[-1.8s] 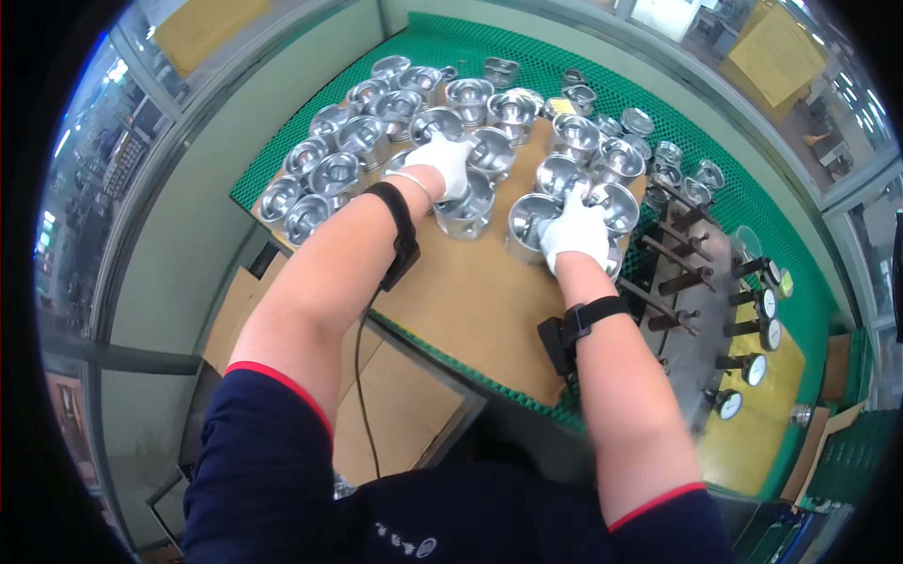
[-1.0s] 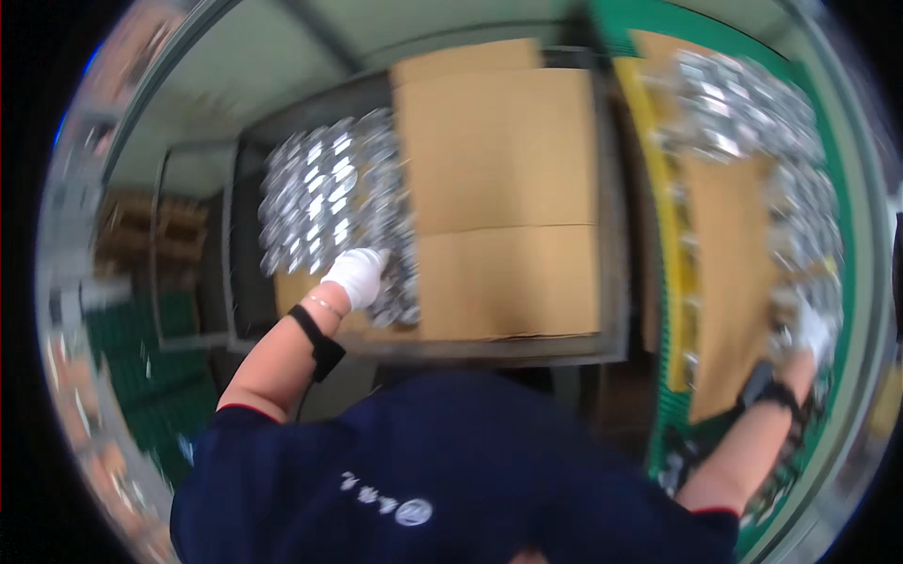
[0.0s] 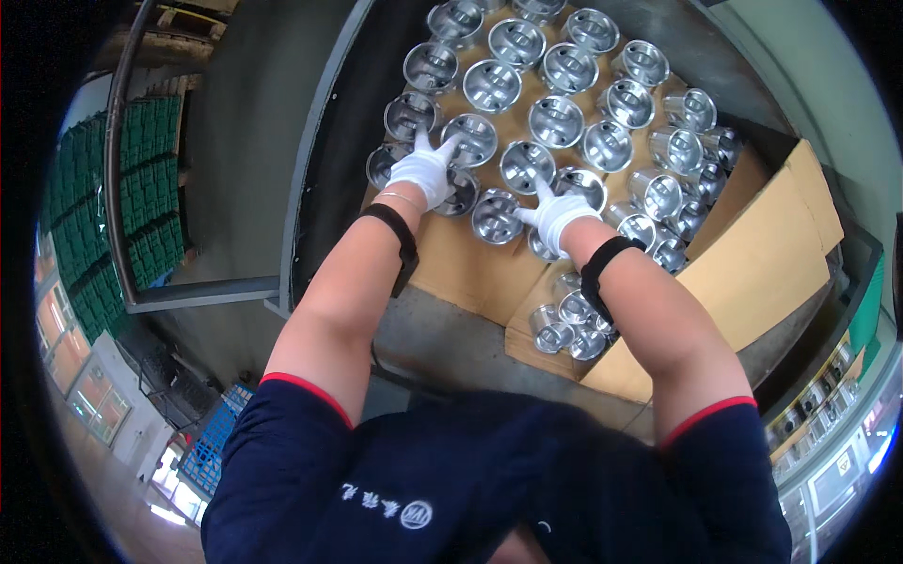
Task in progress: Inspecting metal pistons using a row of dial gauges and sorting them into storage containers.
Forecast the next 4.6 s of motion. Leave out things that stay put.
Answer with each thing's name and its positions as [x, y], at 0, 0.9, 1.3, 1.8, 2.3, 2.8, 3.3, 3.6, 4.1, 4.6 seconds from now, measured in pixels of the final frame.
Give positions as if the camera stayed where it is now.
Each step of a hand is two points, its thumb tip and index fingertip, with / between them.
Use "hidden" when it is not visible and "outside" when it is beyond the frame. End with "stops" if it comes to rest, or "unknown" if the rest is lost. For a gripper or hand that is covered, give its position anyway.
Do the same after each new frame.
bunch of four metal pistons: [430, 154] [420, 171] [415, 168] [493, 298] [713, 466] [787, 449] [783, 470] stops
bunch of four metal pistons: [539, 202] [538, 213] [545, 285] [706, 447] [733, 494] [731, 507] [731, 507] [731, 507] hidden hidden
metal piston: hidden hidden hidden hidden hidden [718, 517] [718, 517] [714, 504] [679, 541] outside
left hand: [446, 190]/[459, 137] [426, 203]/[440, 173] [421, 193]/[436, 166] [504, 310]/[517, 261] [702, 472]/[734, 454] [772, 460]/[786, 452] outside outside [633, 507]/[656, 489] outside/[693, 553]
right hand: [556, 241]/[520, 217] [538, 231]/[524, 218] [535, 313]/[528, 289] [690, 472]/[712, 448] [720, 504]/[733, 493] [696, 559]/[713, 551] [695, 524]/[709, 518] [710, 493]/[713, 490] [666, 543]/[680, 531] outside/[670, 556]

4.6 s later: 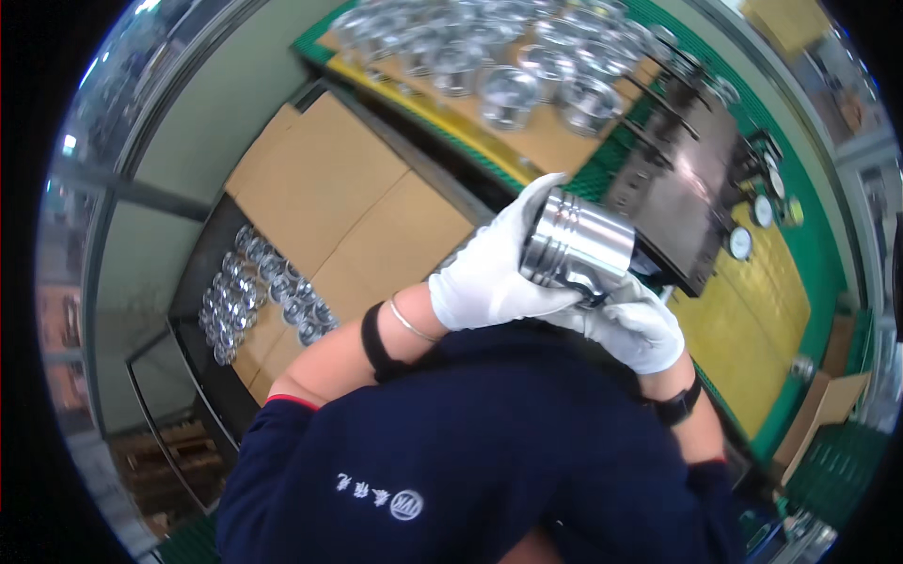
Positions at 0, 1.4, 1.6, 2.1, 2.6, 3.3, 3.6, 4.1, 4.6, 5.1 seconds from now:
metal piston: [578, 247] [769, 173] [769, 173] [769, 173] [719, 196] [730, 180] [732, 180] [780, 220] [765, 228] [775, 202]
metal piston: [508, 96] [508, 96] [508, 96] [508, 96] [508, 96] [508, 96] [508, 96] [508, 96] [502, 100] [474, 119]
left hand: [576, 304]/[560, 172] [801, 210]/[816, 172] [795, 218]/[817, 176] [600, 133]/[662, 72] [675, 235]/[716, 188] [683, 219]/[718, 167] [684, 219]/[720, 166] [716, 231]/[733, 201] [511, 123]/[496, 96] [487, 112]/[465, 106]
right hand: [611, 314]/[574, 240] [713, 276]/[710, 251] [717, 279]/[714, 255] [716, 273]/[716, 250] [683, 261]/[687, 248] [675, 251]/[695, 230] [674, 251]/[701, 225] [739, 263]/[747, 225] [754, 238]/[748, 234] [774, 245]/[771, 242]

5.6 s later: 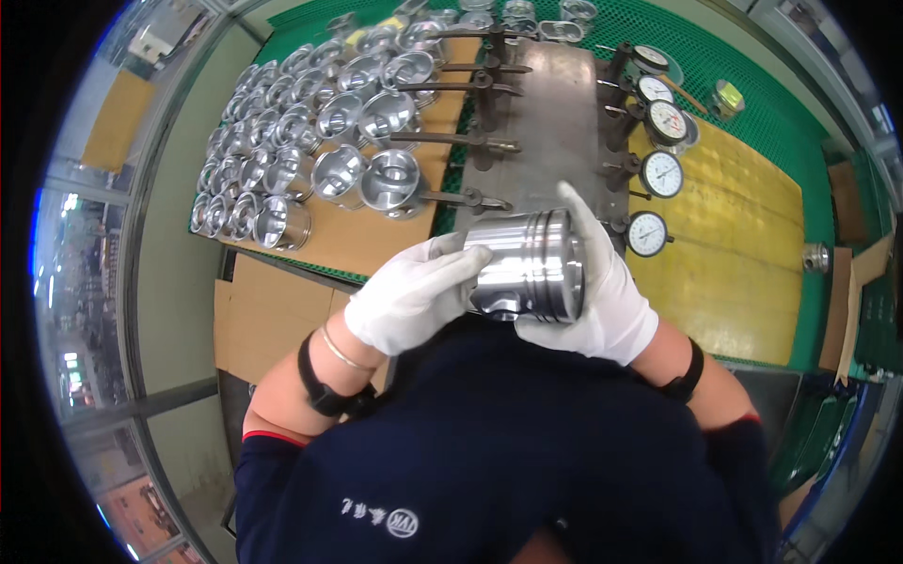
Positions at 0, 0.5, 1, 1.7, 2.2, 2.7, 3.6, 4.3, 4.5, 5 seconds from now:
metal piston: [525, 265] [549, 228] [560, 204] [615, 287] [711, 176] [712, 154] stops
metal piston: [392, 182] [392, 182] [392, 182] [392, 182] [391, 182] [372, 250] [555, 223] [558, 202] [559, 202] [694, 249]
left hand: [478, 250]/[501, 243] [542, 270]/[553, 187] [554, 245]/[563, 158] [544, 274]/[558, 213] [410, 211]/[396, 193] [342, 226]/[351, 220] [547, 263]/[561, 178] [556, 242]/[568, 160] [557, 241]/[566, 158] [471, 203]/[471, 132]
right hand: [526, 325]/[559, 186] [567, 284]/[587, 198] [563, 292]/[588, 239] [639, 277]/[635, 216] [717, 178]/[713, 175] [736, 171]/[738, 154] [568, 295]/[586, 241] [561, 287]/[588, 239] [559, 287]/[587, 235] [720, 262]/[701, 223]

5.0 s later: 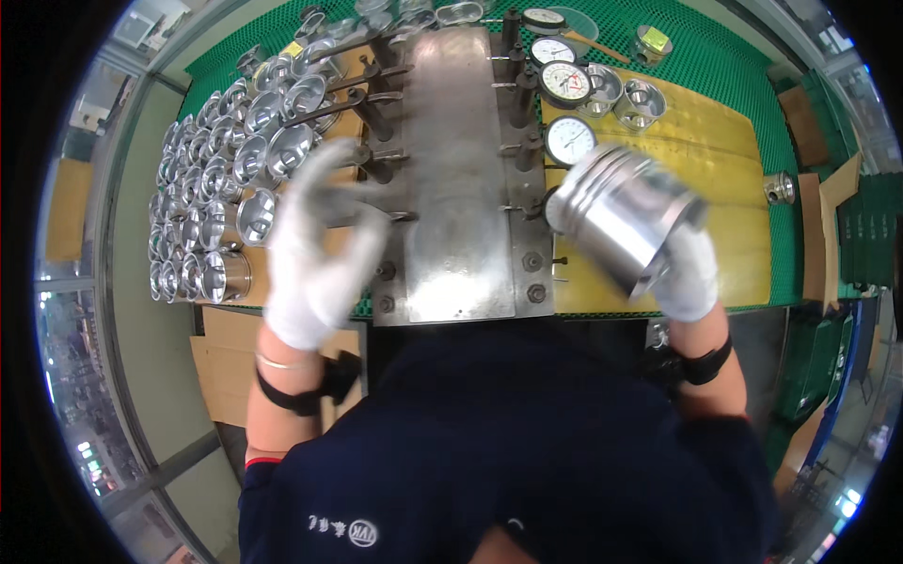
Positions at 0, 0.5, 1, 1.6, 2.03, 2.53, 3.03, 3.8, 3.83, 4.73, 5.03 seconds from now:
metal piston: [625, 216] [681, 131] [676, 114] stops
metal piston: [260, 217] [268, 216] [280, 278] [448, 253] [466, 208] [463, 200] [464, 202] [713, 150] [711, 146] [704, 131] [704, 131]
metal piston: [226, 276] [226, 276] [226, 276] [226, 276] [226, 276] [226, 276] [226, 276] [227, 272] [227, 274] [377, 256] [458, 247]
left hand: [363, 228]/[347, 157] [278, 242]/[264, 218] [255, 254]/[265, 249] [429, 293]/[420, 210] [470, 255]/[456, 168] [469, 244]/[448, 154] [462, 238]/[451, 161] [239, 269]/[209, 253] [238, 271]/[209, 254] [312, 263]/[346, 233] [405, 291]/[395, 231]
right hand: [656, 227]/[628, 186] [685, 130]/[681, 132] [675, 133]/[668, 111] [464, 275]/[442, 179] [486, 295]/[512, 226] [483, 292]/[512, 223] [487, 296]/[511, 221] [715, 149]/[710, 150] [713, 146]/[708, 147] [441, 326]/[434, 194] [467, 291]/[446, 181]

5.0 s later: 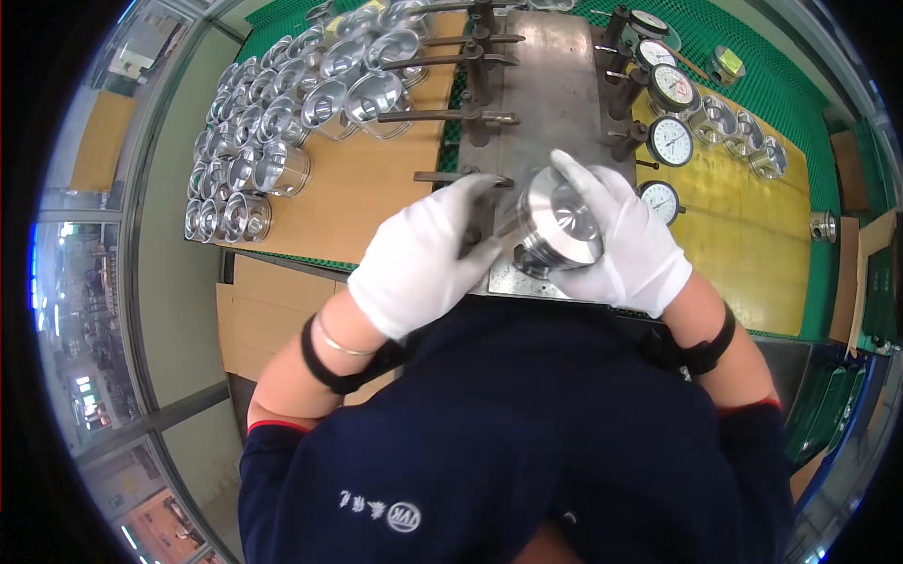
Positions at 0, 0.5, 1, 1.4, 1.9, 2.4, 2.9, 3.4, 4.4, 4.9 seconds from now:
metal piston: [556, 221] [565, 188] [566, 176] [567, 175] [566, 174] [759, 197] [770, 188] stops
metal piston: [282, 169] [282, 169] [282, 169] [282, 169] [282, 169] [282, 169] [282, 169] [284, 170] [547, 221] [565, 185]
left hand: [489, 259]/[486, 197] [555, 234]/[557, 143] [557, 223]/[553, 126] [561, 225]/[554, 126] [560, 222]/[555, 125] [535, 207]/[561, 172] [348, 241]/[366, 223] [288, 183]/[267, 161] [510, 251]/[521, 170] [554, 232]/[554, 138]
right hand: [557, 268]/[559, 152] [574, 279]/[597, 210] [572, 267]/[599, 208] [572, 268]/[596, 205] [569, 268]/[594, 203] [749, 217]/[730, 200] [764, 193]/[759, 190] [794, 209]/[796, 200] [553, 256]/[557, 157] [575, 273]/[593, 213]

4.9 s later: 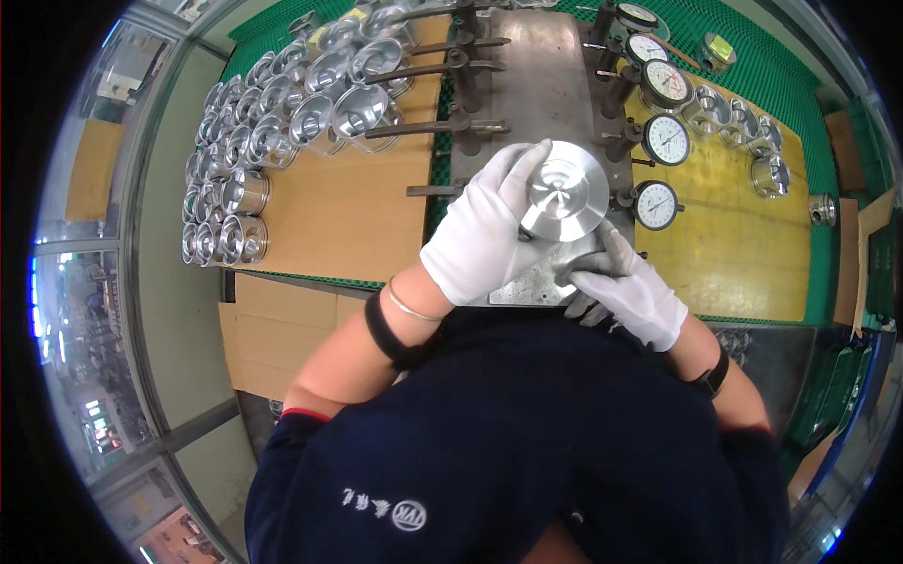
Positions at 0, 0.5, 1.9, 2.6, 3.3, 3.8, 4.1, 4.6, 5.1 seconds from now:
metal piston: [562, 192] [562, 181] [749, 168] hidden hidden hidden hidden hidden hidden
left hand: [553, 239]/[547, 145] [554, 232]/[545, 131] [307, 252]/[292, 235] [253, 227]/[221, 184] [244, 226]/[245, 187] [226, 237]/[212, 214] [225, 254]/[223, 247] [209, 267]/[209, 257] [247, 231]/[246, 191]
right hand: [575, 279]/[591, 216] [572, 271]/[591, 209] [756, 164]/[749, 160] [767, 266]/[768, 264] [748, 276]/[758, 266] [740, 284]/[744, 279] [739, 276]/[742, 272] [730, 269]/[741, 258] [721, 249]/[724, 232]

